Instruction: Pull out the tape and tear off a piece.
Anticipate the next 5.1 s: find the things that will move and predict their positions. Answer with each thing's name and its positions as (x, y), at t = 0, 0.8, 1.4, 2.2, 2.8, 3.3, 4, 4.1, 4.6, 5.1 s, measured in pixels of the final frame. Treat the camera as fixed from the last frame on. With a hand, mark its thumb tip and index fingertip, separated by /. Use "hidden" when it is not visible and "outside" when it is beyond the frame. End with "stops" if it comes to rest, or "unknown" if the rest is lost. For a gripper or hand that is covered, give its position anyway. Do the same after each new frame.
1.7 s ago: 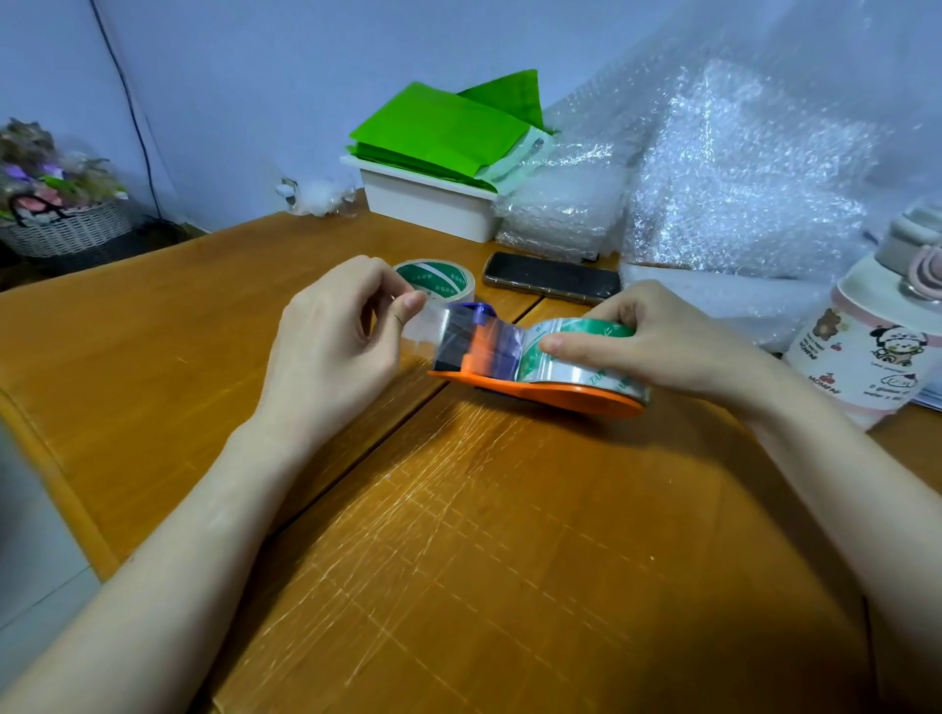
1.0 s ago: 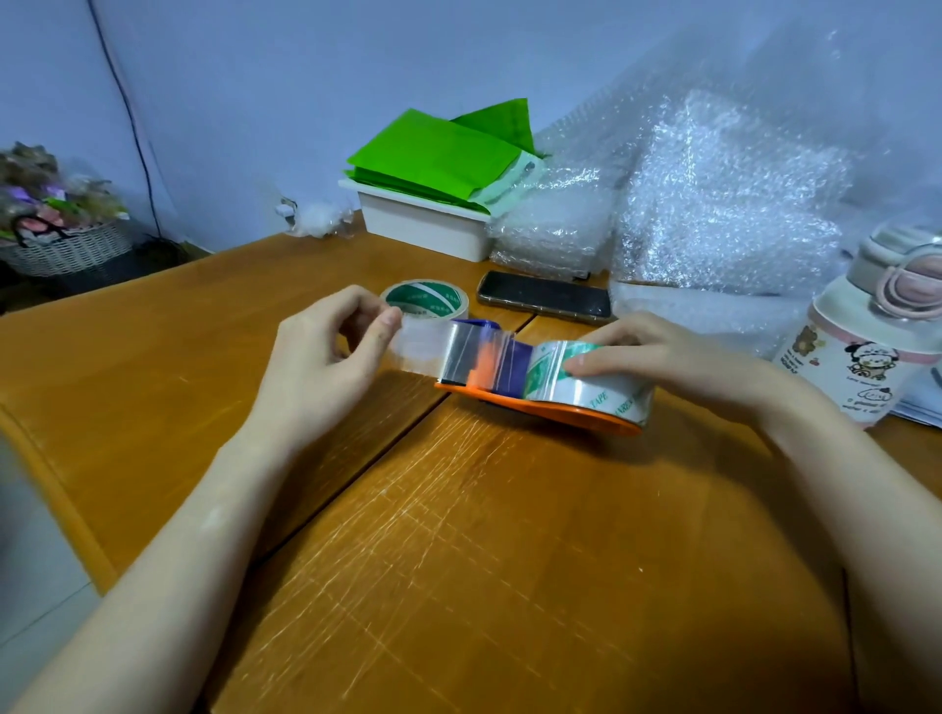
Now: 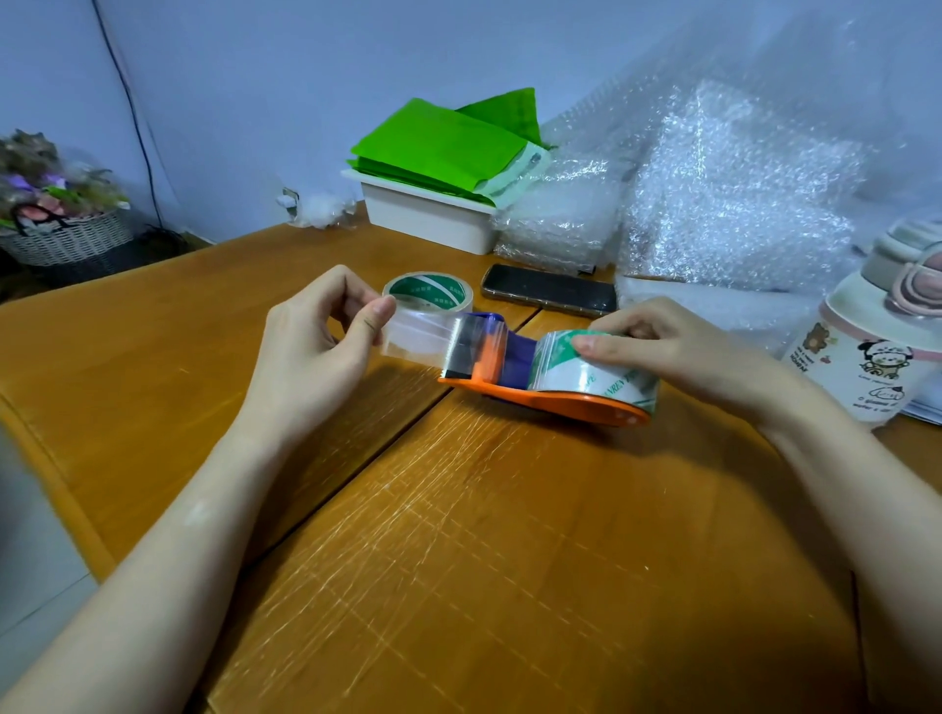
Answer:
piece of clear tape: (414, 334) (413, 330) (415, 330) (422, 329) (435, 338) (451, 338) hidden hidden hidden (448, 354)
left hand: (389, 295)/(388, 313) (380, 290)/(377, 312) (380, 290)/(377, 312) (389, 290)/(384, 315) (411, 307)/(406, 331) (440, 310)/(446, 335) (467, 306)/(472, 273) (466, 313)/(489, 302) (475, 334)/(495, 317) (451, 307)/(460, 335)
right hand: (560, 342)/(558, 373) (555, 333)/(563, 385) (572, 351)/(572, 384) (565, 351)/(584, 379) (580, 344)/(599, 386) (588, 343)/(595, 382) (579, 345)/(586, 391) (572, 357)/(582, 394) (563, 346)/(618, 366) (562, 312)/(627, 375)

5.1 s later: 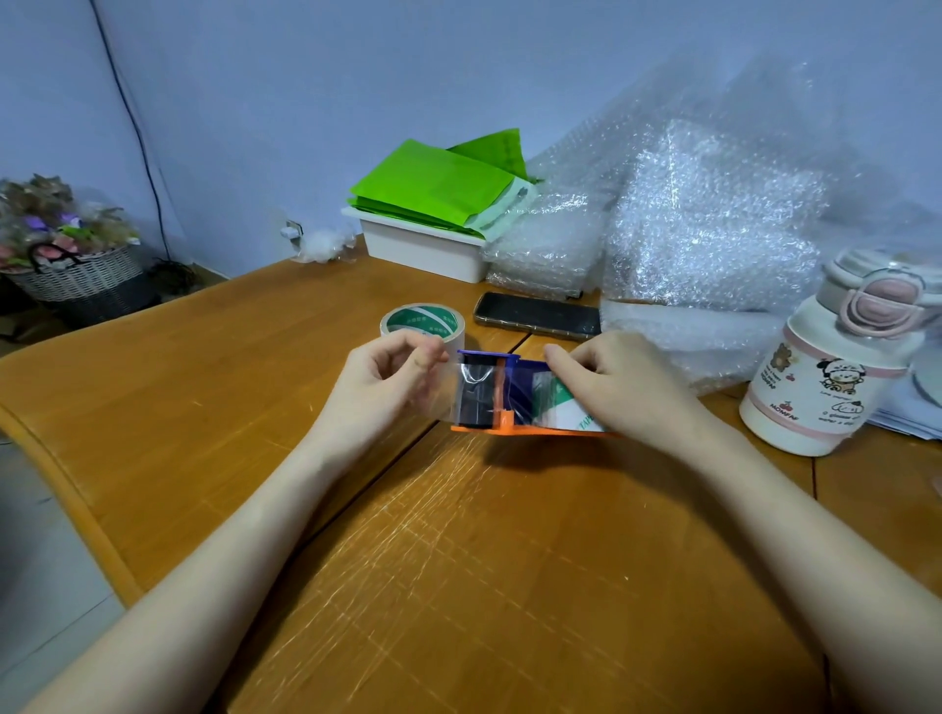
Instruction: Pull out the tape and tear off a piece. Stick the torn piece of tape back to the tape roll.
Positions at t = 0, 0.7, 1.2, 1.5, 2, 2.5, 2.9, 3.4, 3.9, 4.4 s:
orange and blue tape dispenser with tape: (536, 396) (533, 384) (535, 393) (525, 395) (538, 383) (526, 407) (527, 411) (529, 419) stops
piece of clear tape: (439, 383) hidden hidden hidden (418, 350) (410, 348) (408, 353) (400, 361) (415, 351) (418, 348)
left hand: (440, 341)/(450, 365) (453, 312)/(449, 358) (459, 331)/(463, 360) (447, 343)/(443, 370) (392, 331)/(413, 339) (396, 334)/(411, 317) (404, 347)/(401, 286) (400, 363)/(398, 368) (404, 335)/(399, 338) (408, 325)/(405, 323)
right hand: (542, 342)/(602, 399) (562, 339)/(605, 399) (568, 346)/(607, 408) (549, 351)/(593, 413) (573, 339)/(611, 398) (534, 372)/(568, 420) (537, 382)/(570, 418) (494, 322)/(453, 318) (433, 323)/(424, 328) (435, 320)/(418, 326)

